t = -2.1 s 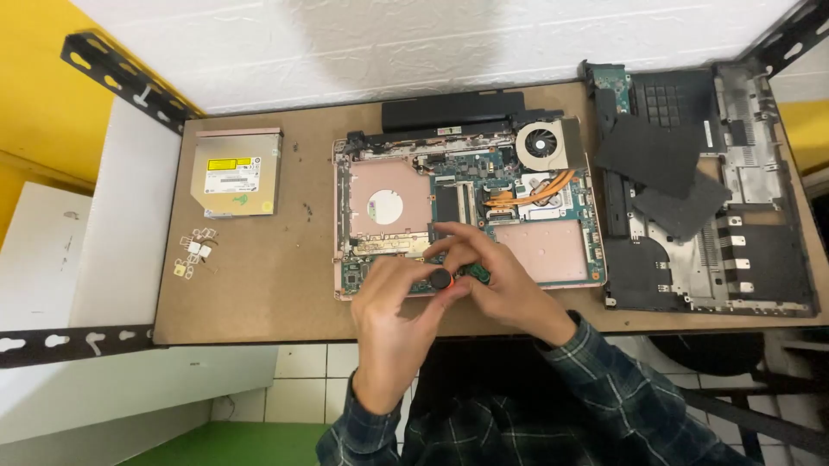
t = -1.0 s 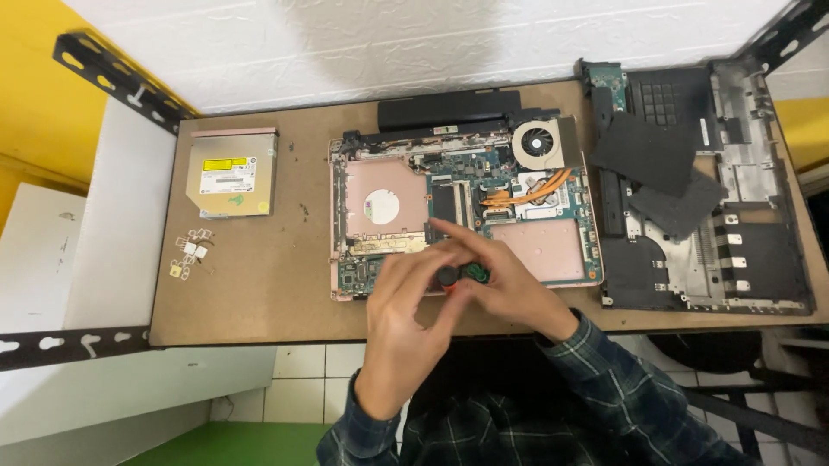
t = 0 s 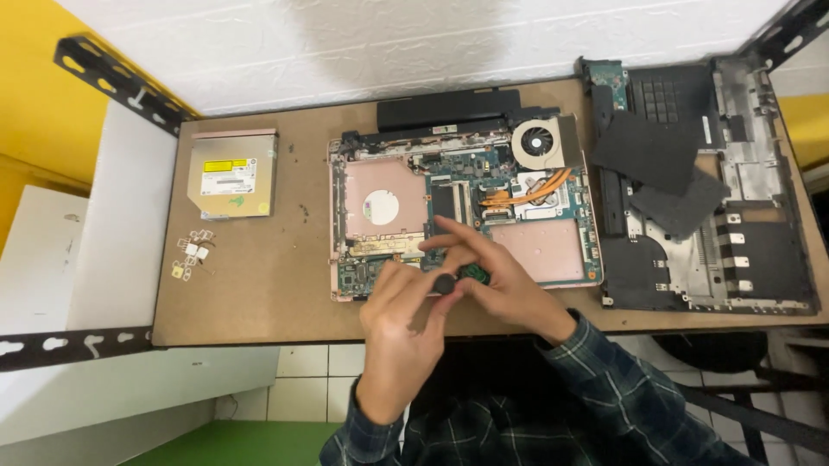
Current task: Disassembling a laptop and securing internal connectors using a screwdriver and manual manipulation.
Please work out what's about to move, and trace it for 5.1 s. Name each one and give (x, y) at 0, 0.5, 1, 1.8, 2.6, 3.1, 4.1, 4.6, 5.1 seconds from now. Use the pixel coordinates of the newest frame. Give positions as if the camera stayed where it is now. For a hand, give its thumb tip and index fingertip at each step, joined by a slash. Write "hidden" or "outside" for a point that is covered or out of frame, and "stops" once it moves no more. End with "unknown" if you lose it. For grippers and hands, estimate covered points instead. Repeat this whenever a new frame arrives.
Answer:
orange and black screwdriver: (446, 285) (446, 287) (446, 282) (244, 245) (291, 295) stops
left hand: (459, 286)/(453, 275) (462, 284)/(459, 275) (452, 280)/(449, 280) (259, 253)/(254, 239) (291, 243)/(291, 244) (424, 319)/(432, 319) (427, 319)/(435, 321) (431, 323)/(436, 328) (368, 301)/(375, 297)
right hand: (459, 286)/(435, 217) (445, 289)/(433, 232) (439, 282)/(437, 230) (487, 275)/(488, 252) (479, 270)/(477, 255) (432, 324)/(432, 314) (435, 320)/(437, 318) (432, 325)/(435, 320) (446, 313)/(443, 308)

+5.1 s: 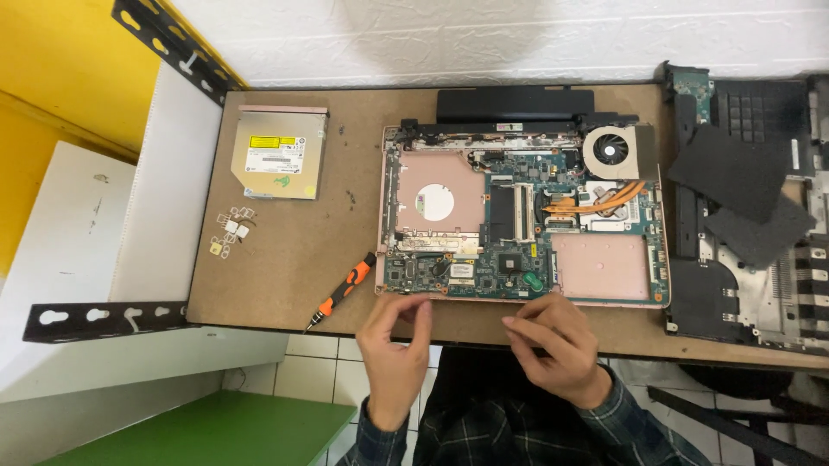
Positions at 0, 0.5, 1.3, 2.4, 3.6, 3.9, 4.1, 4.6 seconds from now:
orange and black screwdriver: (342, 290) (342, 290) (342, 290) (342, 290) (374, 283) (399, 283) (401, 282) (407, 283)
left hand: (424, 304)/(432, 300) (422, 296)/(422, 291) (430, 289)/(439, 295) (441, 291)/(443, 286) (373, 289)/(378, 276) (397, 287)/(400, 277) (399, 285)/(403, 278) (405, 286)/(411, 277)
right hand: (508, 325)/(507, 320) (487, 319)/(487, 303) (485, 315)/(485, 300) (484, 316)/(484, 301) (473, 319)/(462, 292) stops

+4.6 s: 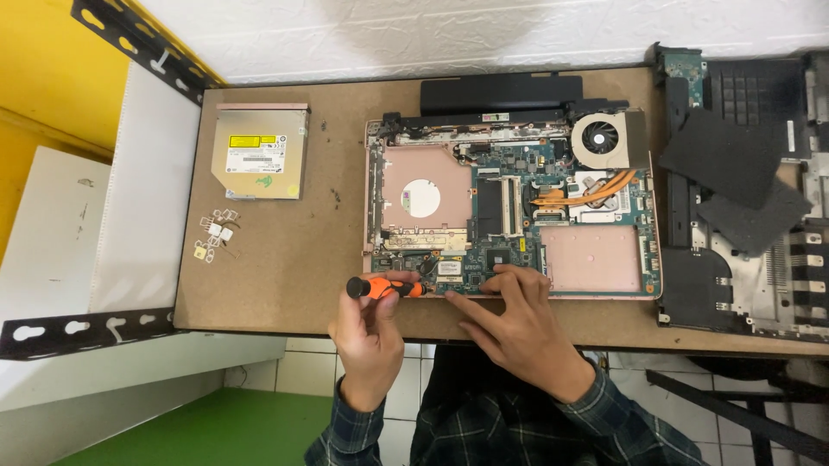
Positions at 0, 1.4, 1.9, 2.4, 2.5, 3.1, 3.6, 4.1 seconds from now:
orange and black screwdriver: (389, 289) (411, 291) (412, 286) (414, 282) (413, 282) (412, 282) (416, 290) (416, 287)
left hand: (388, 291)/(395, 281) (419, 300)/(425, 279) (419, 289)/(419, 272) (418, 293)/(426, 277) (416, 301)/(426, 291) (429, 287)/(419, 292) (431, 291)/(427, 288) (420, 294)/(427, 290)
right hand: (464, 319)/(451, 290) (465, 306)/(442, 265) (399, 311)/(387, 275) (413, 285)/(380, 274) (419, 287)/(385, 282) (420, 275)/(403, 277) (400, 308)/(384, 282) (415, 299)/(382, 272)

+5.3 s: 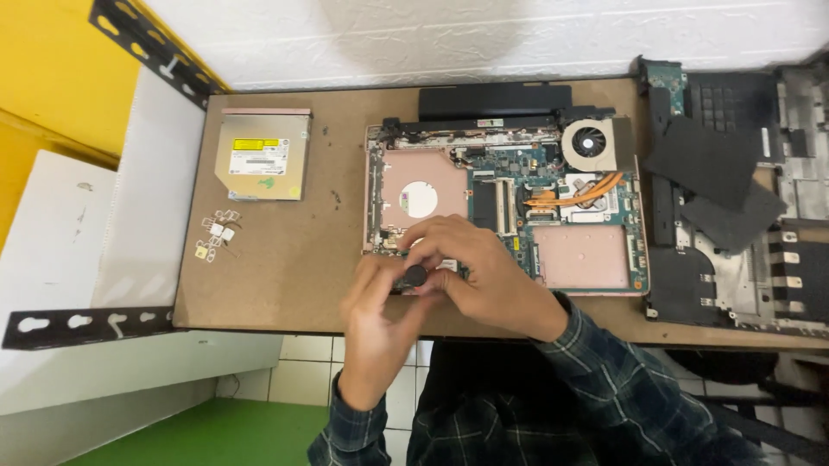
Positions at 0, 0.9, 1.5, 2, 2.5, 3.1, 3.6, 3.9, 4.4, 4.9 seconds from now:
orange and black screwdriver: (417, 277) (417, 285) (416, 286) (417, 292) (426, 283) (423, 280) (408, 284) (406, 292) (413, 320) (360, 329)
left hand: (437, 289)/(421, 271) (429, 286)/(421, 282) (422, 288)/(429, 283) (425, 288)/(428, 274) (425, 289)/(429, 280) (421, 290)/(427, 295) (416, 291)/(423, 283) (429, 287)/(413, 297) (404, 305)/(431, 296) (379, 307)/(383, 300)
right hand: (425, 270)/(409, 270) (418, 286)/(396, 280) (403, 309)/(381, 273) (402, 308)/(382, 270) (421, 320)/(383, 275) (430, 273)/(387, 269) (400, 306)/(373, 275) (414, 276)/(393, 295) (393, 318)/(402, 301) (586, 267)/(590, 243)

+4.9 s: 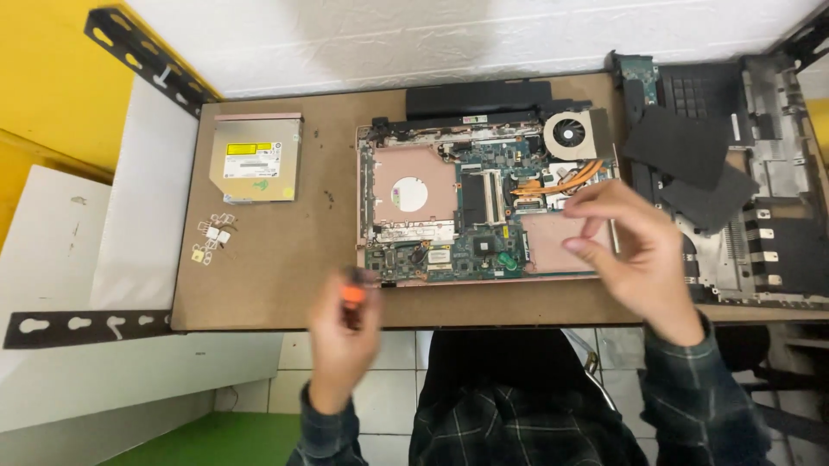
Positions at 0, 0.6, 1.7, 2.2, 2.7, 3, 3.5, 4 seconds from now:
orange and black screwdriver: (352, 298) (425, 299) (295, 260) (301, 216) (313, 243) stops
left hand: (373, 294)/(377, 287) (408, 303)/(426, 274) (295, 276)/(301, 250) (292, 212)/(297, 205) (308, 219)/(307, 211) (316, 213)/(319, 209) (474, 322)/(474, 317) (467, 324)/(467, 319)
right hand: (567, 242)/(569, 217) (532, 271)/(526, 261) (535, 292)/(525, 268) (535, 287)/(525, 278) (536, 285)/(526, 277) (537, 284)/(527, 278) (480, 326)/(463, 325) (469, 323)/(463, 333)

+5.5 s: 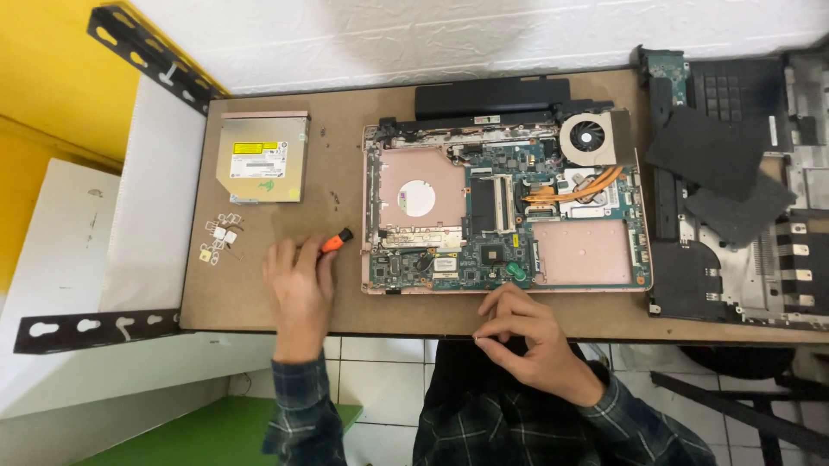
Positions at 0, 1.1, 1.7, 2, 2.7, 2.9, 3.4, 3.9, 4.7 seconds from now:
orange and black screwdriver: (326, 246) (317, 264) stops
left hand: (329, 252)/(321, 237) (420, 322)/(420, 320) (373, 285)/(373, 283) (374, 282)/(373, 286) (376, 290)/(375, 283) stops
right hand: (476, 339)/(473, 340) (472, 330)/(471, 317) (494, 302)/(495, 288) stops

